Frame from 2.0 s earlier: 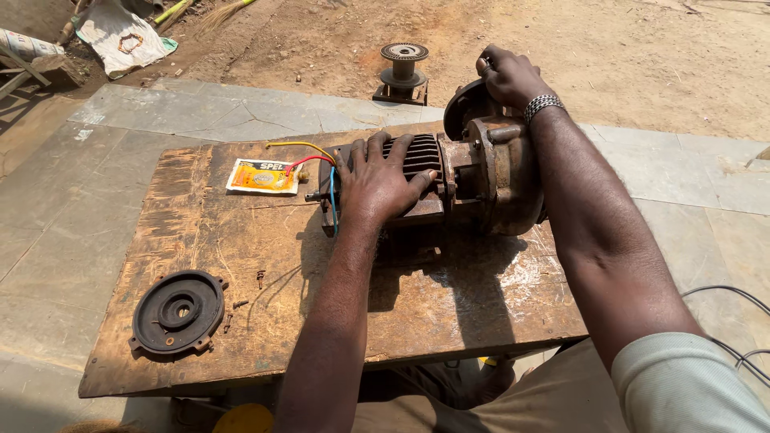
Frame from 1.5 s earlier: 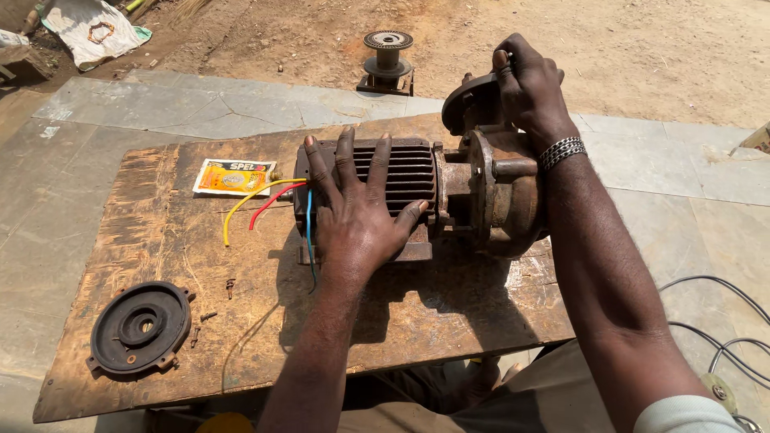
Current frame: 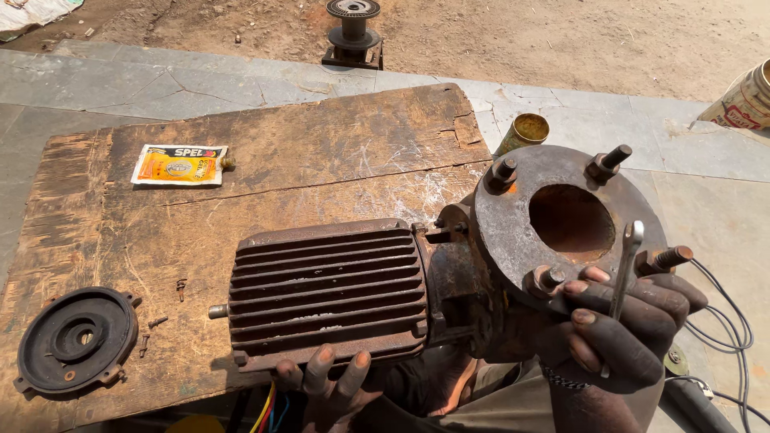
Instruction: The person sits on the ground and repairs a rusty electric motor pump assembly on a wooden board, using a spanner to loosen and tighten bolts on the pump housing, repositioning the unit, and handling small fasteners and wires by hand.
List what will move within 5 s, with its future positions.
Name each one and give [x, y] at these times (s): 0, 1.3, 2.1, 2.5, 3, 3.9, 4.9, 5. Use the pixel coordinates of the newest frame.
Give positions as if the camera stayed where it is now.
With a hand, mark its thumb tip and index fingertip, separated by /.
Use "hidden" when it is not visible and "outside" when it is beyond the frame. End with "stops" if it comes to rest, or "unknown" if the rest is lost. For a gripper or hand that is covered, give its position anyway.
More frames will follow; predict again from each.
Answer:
rusty electric motor pump assembly: [445, 283] [405, 183] stops
steel spanner: [623, 289] [396, 100] [382, 118] [388, 129] [387, 136] hidden [392, 124] [390, 122]
left hand: [408, 391]/[369, 357] [406, 120]/[394, 72] [391, 121]/[384, 88] [383, 131]/[381, 111] [365, 133]/[377, 119] [369, 128]/[373, 119] [374, 118]/[386, 95] [377, 120]/[390, 94]
right hand: [584, 316]/[590, 302] [449, 113]/[449, 50] [444, 76]/[452, 58] [444, 80]/[453, 63] stops

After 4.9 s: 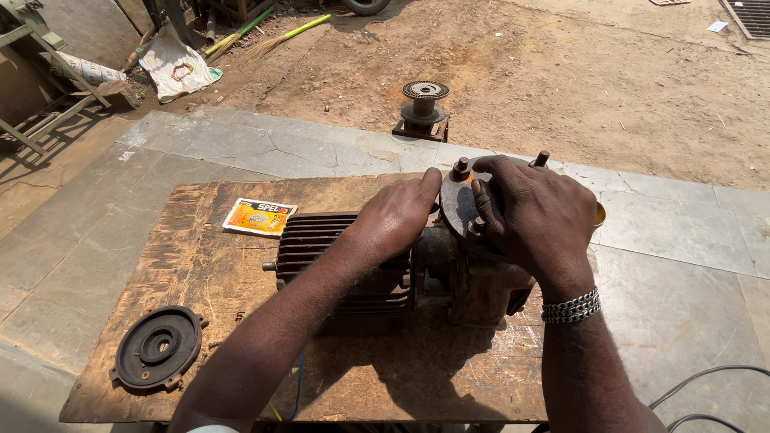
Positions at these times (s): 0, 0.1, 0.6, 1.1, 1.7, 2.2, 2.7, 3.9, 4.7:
steel spanner: [433, 207] [431, 206] hidden hidden hidden hidden hidden [427, 189] [434, 181]
left hand: [419, 200]/[430, 183] [420, 203]/[432, 185] [421, 210]/[430, 187] [411, 217]/[426, 196] [415, 218]/[419, 211] [422, 219]/[431, 201] [421, 220]/[430, 197] [440, 167]/[431, 175] [448, 165]/[437, 168]
right hand: [472, 186]/[482, 168] [471, 185]/[481, 166] [471, 188]/[477, 170] [478, 186]/[484, 177] [462, 200]/[475, 194] [464, 197]/[474, 192] [464, 199]/[473, 197] [466, 199]/[481, 198] [477, 187]/[496, 186]

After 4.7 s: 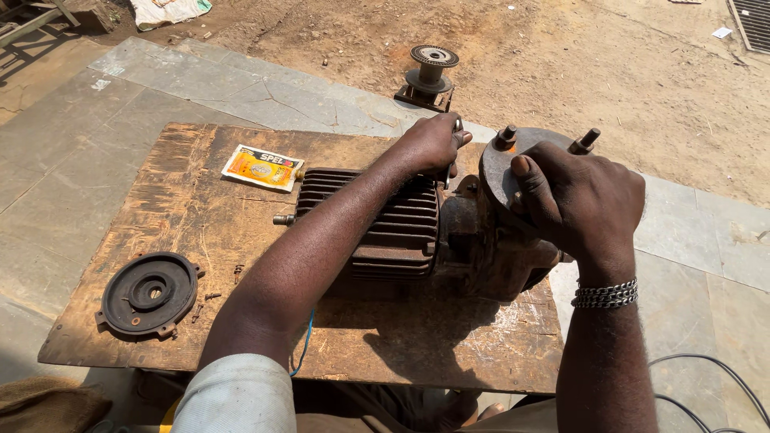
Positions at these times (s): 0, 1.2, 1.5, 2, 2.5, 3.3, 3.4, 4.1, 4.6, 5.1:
steel spanner: [452, 150] [445, 151] [442, 154] [437, 160] [437, 151] [443, 157] [443, 159] [444, 170] hidden hidden
left hand: [470, 135]/[457, 137] [456, 125]/[449, 135] [455, 128]/[446, 141] [445, 140]/[437, 154] [446, 128]/[435, 137] [458, 144]/[448, 144] [458, 143]/[452, 145] [458, 155]/[452, 156] [429, 226]/[435, 224] [437, 214]/[451, 190]
right hand: [515, 160]/[530, 162] [512, 162]/[524, 168] [511, 164]/[525, 168] [510, 162]/[524, 168] [509, 163]/[522, 169] [507, 164]/[523, 172] [497, 182]/[518, 179] [480, 215]/[505, 180] [476, 221]/[509, 189] [475, 216]/[511, 185]

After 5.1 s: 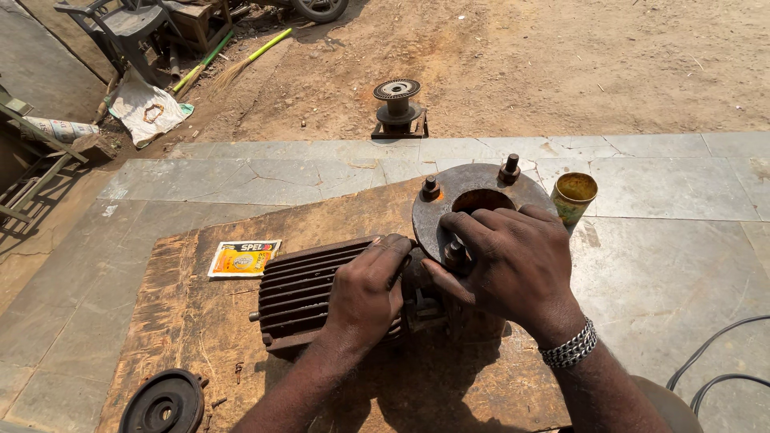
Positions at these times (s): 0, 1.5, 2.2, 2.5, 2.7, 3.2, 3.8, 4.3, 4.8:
steel spanner: hidden [401, 208] [410, 214] [413, 217] [414, 215] [412, 195] [364, 190] hidden hidden
left hand: [400, 266]/[406, 239] [399, 185]/[405, 191] [411, 204]/[405, 213] [414, 209]/[408, 215] [414, 210]/[410, 214] [419, 178]/[419, 172] [382, 169]/[385, 161] [426, 220]/[420, 201] [414, 222]/[416, 205]
right hand: [427, 265]/[452, 224] [431, 260]/[454, 220] [433, 253]/[453, 212] [439, 252]/[461, 213] [444, 250]/[464, 209] [443, 250]/[464, 209] [435, 250]/[454, 213] stops

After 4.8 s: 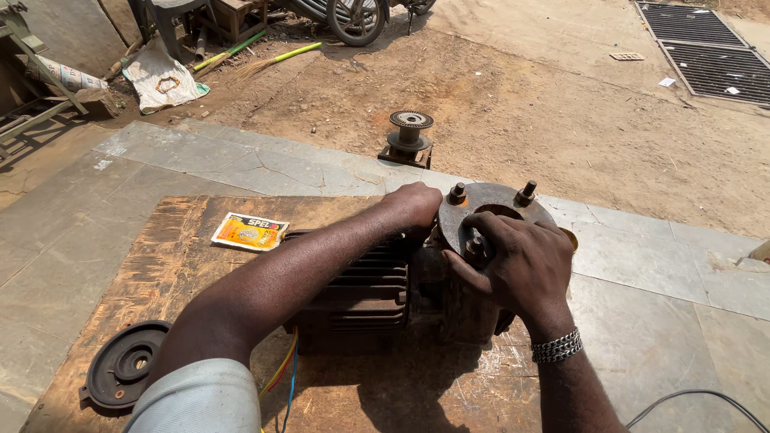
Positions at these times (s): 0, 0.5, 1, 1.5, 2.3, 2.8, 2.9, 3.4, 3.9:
left hand: [419, 235]/[424, 220] [435, 229]/[431, 214] [443, 228]/[437, 214] [431, 232]/[433, 218] [434, 239]/[431, 225] [431, 241]/[430, 227] [433, 242]/[433, 226] [433, 244]/[433, 226] [443, 224]/[444, 205]

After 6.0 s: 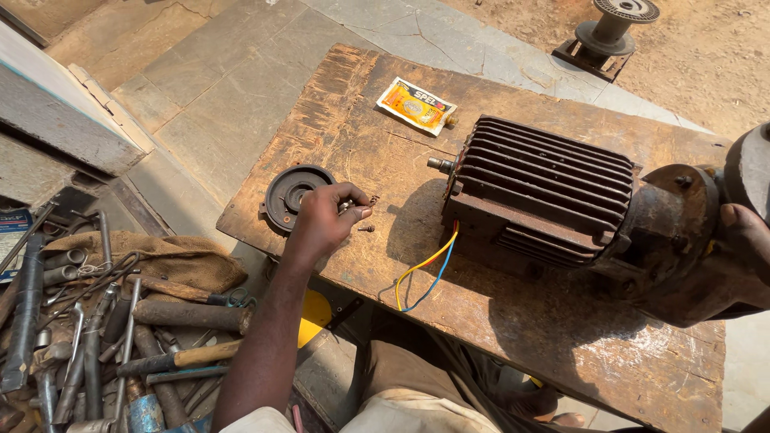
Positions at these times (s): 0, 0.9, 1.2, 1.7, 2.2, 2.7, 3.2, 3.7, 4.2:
rusty electric motor pump assembly: [638, 216] [661, 223] [661, 223] [661, 223] [652, 217] [594, 223] [572, 178] [563, 168] [564, 164]
steel spanner: [345, 207] [510, 291] [518, 308] [519, 317] [512, 192] [534, 84] [501, 95] [457, 110] [426, 15]
small rusty bolt: [368, 207] [572, 318] [578, 333] [587, 322] hidden hidden hidden hidden hidden
left hand: [371, 215]/[367, 209] [571, 352]/[565, 315] [581, 354]/[570, 327] [574, 329]/[578, 313] [530, 161]/[519, 166] [553, 60]/[540, 62] [419, 54]/[427, 79] [480, 72]/[473, 89] outside/[446, 2]
right hand: [661, 234]/[693, 200] [580, 326]/[585, 313] [588, 336]/[584, 326] [607, 327]/[610, 316] outside outside [719, 163]/[764, 125] [679, 88]/[715, 68] [700, 155]/outside

